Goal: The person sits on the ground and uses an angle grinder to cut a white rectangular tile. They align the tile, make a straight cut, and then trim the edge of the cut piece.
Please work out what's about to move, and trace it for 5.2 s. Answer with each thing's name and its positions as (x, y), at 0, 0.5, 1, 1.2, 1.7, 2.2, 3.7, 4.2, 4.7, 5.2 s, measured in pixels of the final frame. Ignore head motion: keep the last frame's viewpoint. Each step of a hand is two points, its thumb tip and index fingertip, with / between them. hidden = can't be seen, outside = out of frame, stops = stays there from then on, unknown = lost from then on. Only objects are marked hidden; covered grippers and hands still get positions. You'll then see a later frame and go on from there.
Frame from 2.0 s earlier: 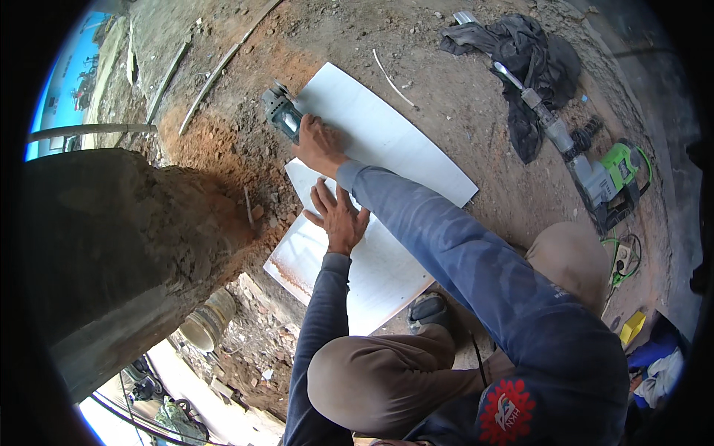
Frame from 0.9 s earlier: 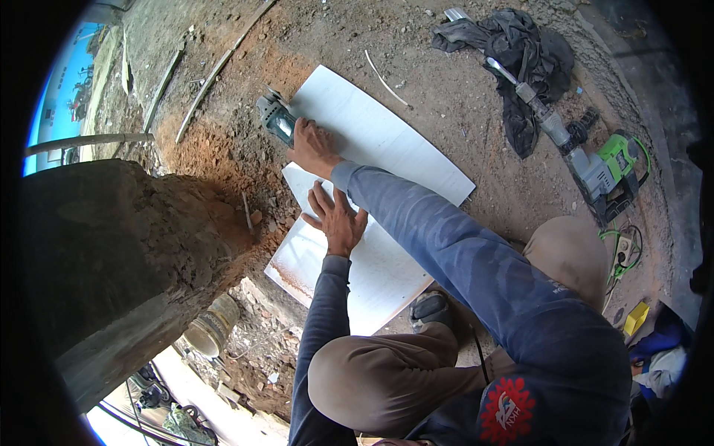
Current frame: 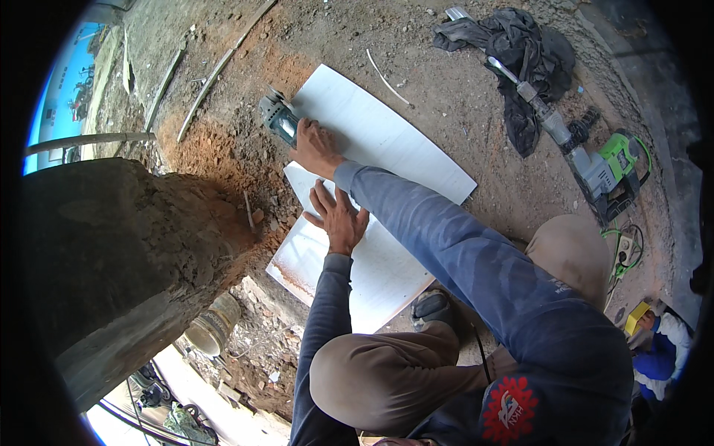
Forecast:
angle grinder: (283, 120) (284, 123) (286, 124) (287, 125) (291, 129) (295, 131) (308, 141) (311, 144) (314, 147) (319, 151)
right hand: (297, 146)/(307, 121) (298, 149)/(309, 124) (299, 151)/(311, 125) (301, 151)/(313, 126) (310, 150)/(317, 132) (312, 161)/(322, 134) (324, 173)/(335, 147) (328, 176)/(338, 149) (330, 180)/(342, 153) (336, 182)/(346, 154)

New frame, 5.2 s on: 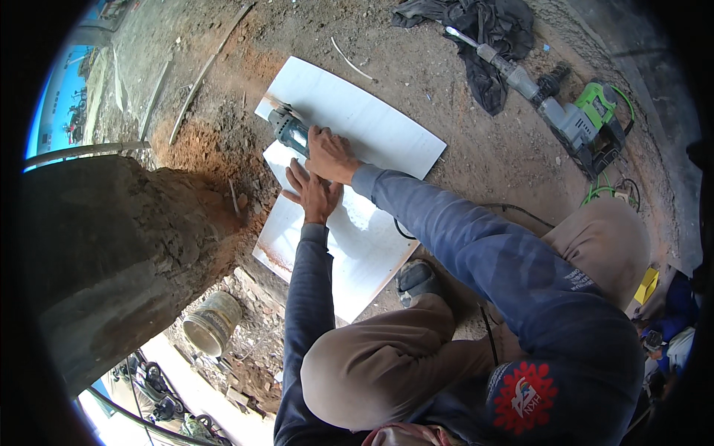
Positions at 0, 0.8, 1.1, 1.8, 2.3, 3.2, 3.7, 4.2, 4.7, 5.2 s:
angle grinder: (292, 132) (298, 134) (301, 136) (305, 139) (309, 143) (319, 149) (324, 152) (329, 156) (333, 158) (337, 161)
left hand: (341, 178)/(313, 157) (338, 178)/(311, 157) (336, 180)/(310, 157) (375, 210)/(350, 190) (400, 225)/(387, 210) (385, 216)/(372, 199) stops
right hand: (311, 159)/(318, 133) (315, 164)/(325, 138) (317, 165)/(328, 140) (328, 164)/(334, 142) (333, 166)/(338, 145) (339, 177)/(347, 149) (348, 178)/(352, 155) (353, 183)/(358, 157) (353, 189)/(362, 160) (359, 192)/(366, 164)

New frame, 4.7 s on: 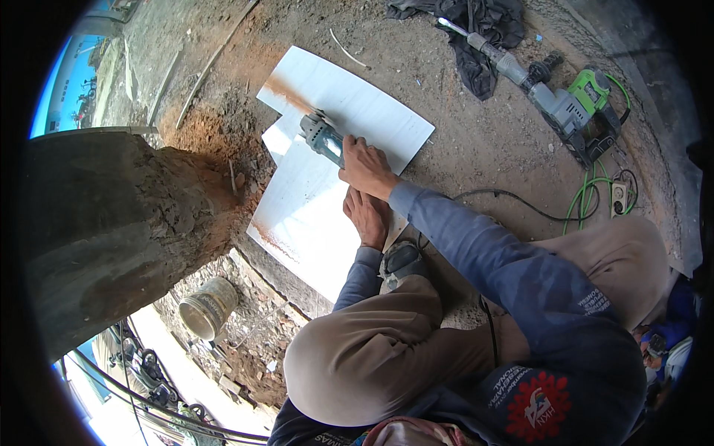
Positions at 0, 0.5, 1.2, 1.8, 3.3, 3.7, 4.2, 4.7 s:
angle grinder: (326, 139) (329, 142) (335, 146) (340, 151) (355, 161) (359, 165) (361, 167) (352, 158)
right hand: (344, 169)/(353, 142) (349, 172)/(358, 146) (354, 176)/(363, 149) (360, 180)/(369, 154) (372, 193)/(383, 164) (377, 194)/(387, 169) (379, 198)/(389, 168) (371, 189)/(381, 161)

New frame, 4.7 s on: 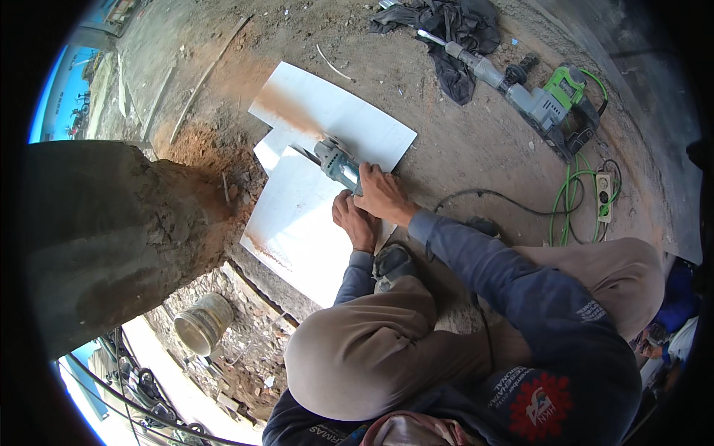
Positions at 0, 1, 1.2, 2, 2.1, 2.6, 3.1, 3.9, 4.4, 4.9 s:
angle grinder: (340, 166) (307, 142) (302, 137) (272, 118) (270, 117) (259, 112) (255, 110) (255, 111) (257, 112) (260, 114)
right hand: (359, 196)/(368, 169) (326, 168)/(334, 142) (318, 163)/(326, 138) (287, 143)/(296, 119) (284, 141)/(292, 116) (273, 134)/(281, 112) (265, 132)/(275, 109) (264, 134)/(276, 105) (267, 135)/(278, 107) (274, 136)/(283, 110)

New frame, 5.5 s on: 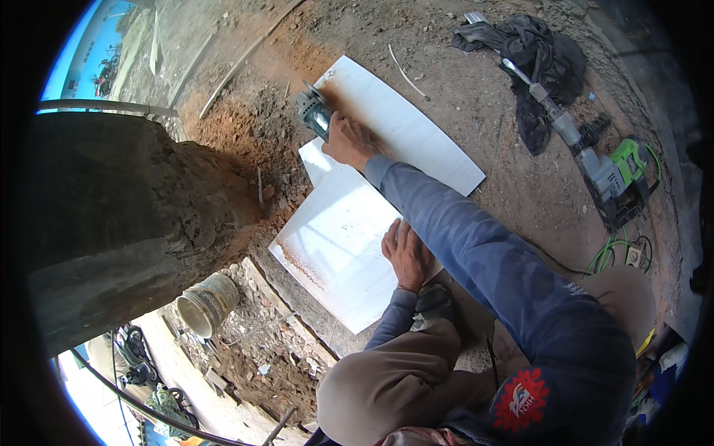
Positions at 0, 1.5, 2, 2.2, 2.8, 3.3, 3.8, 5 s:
angle grinder: (316, 115) (328, 126) (334, 131) (336, 132) (343, 139) (349, 144) (354, 147) (366, 159)
right hand: (330, 144)/(343, 116) (344, 157)/(356, 129) (348, 163)/(362, 133) (353, 163)/(363, 137) (360, 168)/(371, 145) (366, 176)/(378, 150) (369, 180)/(382, 152) (382, 193)/(395, 163)

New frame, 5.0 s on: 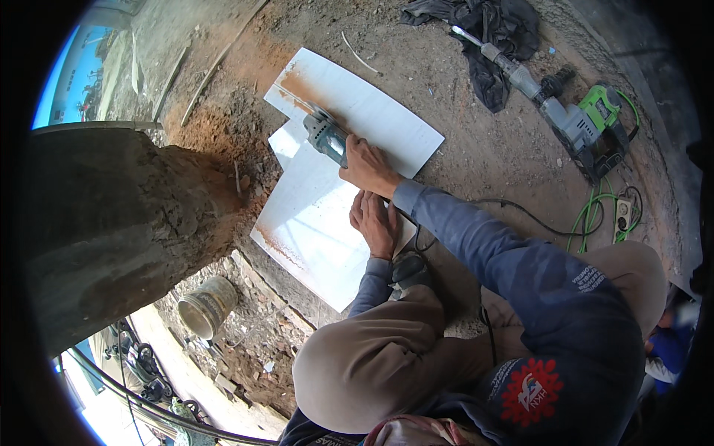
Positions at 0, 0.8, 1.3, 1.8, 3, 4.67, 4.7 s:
angle grinder: (328, 138) (336, 145) (339, 149) (344, 153) (355, 162) (364, 169) (365, 169)
left hand: (393, 204)/(378, 189) (289, 146)/(290, 149) (297, 112)/(292, 118) stops
right hand: (347, 168)/(356, 138) (353, 173)/(363, 147) (357, 180)/(368, 154) (362, 183)/(372, 158) (373, 193)/(383, 163) (384, 200)/(393, 175) (384, 199)/(393, 174)

